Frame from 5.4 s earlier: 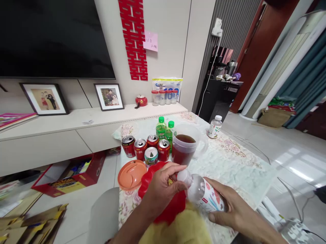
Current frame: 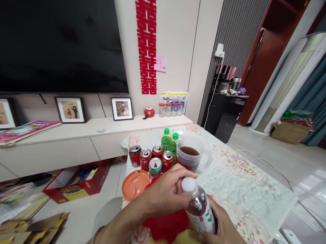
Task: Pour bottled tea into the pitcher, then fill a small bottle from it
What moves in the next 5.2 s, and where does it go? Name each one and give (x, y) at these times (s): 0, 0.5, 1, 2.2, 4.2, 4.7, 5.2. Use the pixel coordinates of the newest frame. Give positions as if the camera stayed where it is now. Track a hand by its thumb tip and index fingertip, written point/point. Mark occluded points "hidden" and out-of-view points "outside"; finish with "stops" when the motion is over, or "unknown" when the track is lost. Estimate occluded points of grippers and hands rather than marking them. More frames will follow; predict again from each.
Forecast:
tea bottle with white and green label: (200, 212) (200, 207) (202, 203) (219, 146) (213, 132) (212, 131) (220, 144)
white bottle cap: (188, 185) (186, 181) (181, 171) (151, 210) hidden hidden (153, 209)
left hand: (191, 199)/(198, 181) (193, 185)/(187, 179) (188, 175)/(180, 171) (156, 213)/(150, 201) unknown
right hand: (198, 234)/(188, 198) (193, 223)/(189, 192) (197, 218)/(194, 189) (229, 154)/(223, 142) (217, 129)/(206, 129) (217, 128)/(205, 128) (229, 150)/(220, 137)

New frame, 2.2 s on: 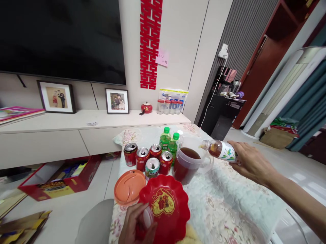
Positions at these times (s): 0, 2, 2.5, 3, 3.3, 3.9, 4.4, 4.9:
tea bottle with white and green label: (222, 150) (220, 136) (219, 135) (224, 149) (224, 199) (201, 228) (203, 233) (203, 235)
white bottle cap: (148, 217) hidden hidden (149, 215) (161, 203) (177, 199) (178, 197) (181, 200)
right hand: (232, 159)/(227, 146) (225, 133)/(212, 132) (226, 133)/(211, 131) (234, 155)/(224, 141) (228, 218)/(216, 183) outside/(191, 209) outside/(193, 220) outside/(196, 218)

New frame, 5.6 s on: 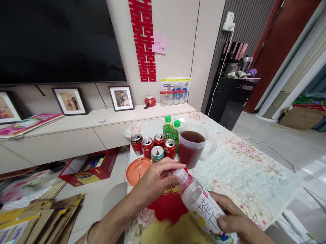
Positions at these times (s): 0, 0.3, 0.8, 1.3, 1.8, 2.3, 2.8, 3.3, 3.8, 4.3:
tea bottle with white and green label: (204, 207) (202, 208) (197, 200) (187, 185) (140, 110) (150, 130) (149, 132) stops
white bottle cap: (180, 176) (180, 178) (180, 174) (169, 162) (129, 92) (149, 120) (148, 124) stops
orange pitcher lid: (139, 171) (139, 171) (139, 171) (139, 171) (139, 171) (139, 171) (139, 171) (140, 172) (129, 166) (180, 182)
left hand: (184, 179)/(186, 168) (184, 182)/(189, 171) (184, 178)/(187, 166) (188, 189)/(175, 154) (144, 107)/(133, 96) (154, 125)/(149, 120) (150, 131)/(142, 118) (133, 170)/(130, 167) (132, 171)/(131, 176) (176, 181)/(177, 178)
right hand: (220, 222)/(198, 196) (218, 224)/(196, 196) (207, 220)/(188, 182) (195, 209)/(181, 168) (231, 163)/(229, 159) (227, 162)/(226, 158) (225, 162)/(224, 159) (221, 165)/(222, 160) (210, 176)/(210, 173) (185, 189)/(179, 183)

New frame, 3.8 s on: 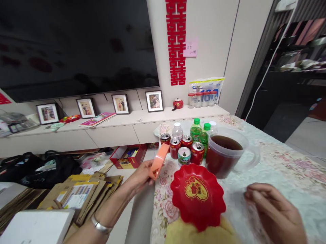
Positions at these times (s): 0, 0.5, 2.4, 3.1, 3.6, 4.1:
orange pitcher lid: (160, 161) (211, 189) (220, 202) (215, 201) (214, 201) (219, 201)
left hand: (162, 166)/(160, 170) (205, 186)/(205, 183) (206, 173)/(215, 166) (206, 171)/(212, 172) (202, 173)/(212, 172) (209, 179)/(207, 167)
right hand: (250, 193)/(249, 189) (216, 197)/(209, 189) (225, 198)/(213, 190) (220, 198)/(210, 191) (217, 197)/(207, 193) (223, 199)/(213, 191)

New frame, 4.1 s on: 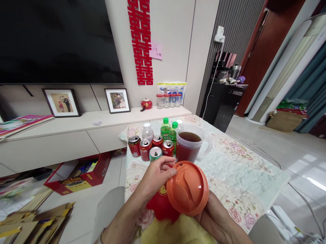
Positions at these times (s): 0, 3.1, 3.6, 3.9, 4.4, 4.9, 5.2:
orange pitcher lid: (187, 188) (223, 158) (227, 126) (203, 127) (192, 130) (190, 132) (189, 133)
left hand: (179, 171)/(176, 161) (184, 221)/(193, 224) (165, 163)/(164, 160) (145, 159)/(145, 154) stops
right hand: (190, 185)/(183, 181) (221, 160)/(219, 148) (224, 132)/(225, 123) (206, 125)/(206, 128) (193, 127)/(196, 130) (192, 129)/(196, 133) (191, 132)/(195, 135)

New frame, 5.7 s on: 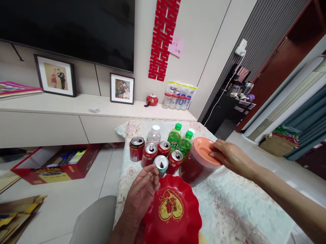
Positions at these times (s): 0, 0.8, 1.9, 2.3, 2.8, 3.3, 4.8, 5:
orange pitcher lid: (207, 151) (209, 151) (210, 151) (217, 155) (215, 155) (215, 156) (211, 154) (211, 154)
right hand: (210, 150)/(214, 155) (211, 151)/(210, 151) (205, 162)/(202, 142) (219, 175)/(206, 147) (214, 154)/(211, 153) (213, 154)/(212, 154) (205, 150)/(198, 140) (205, 150)/(198, 140)

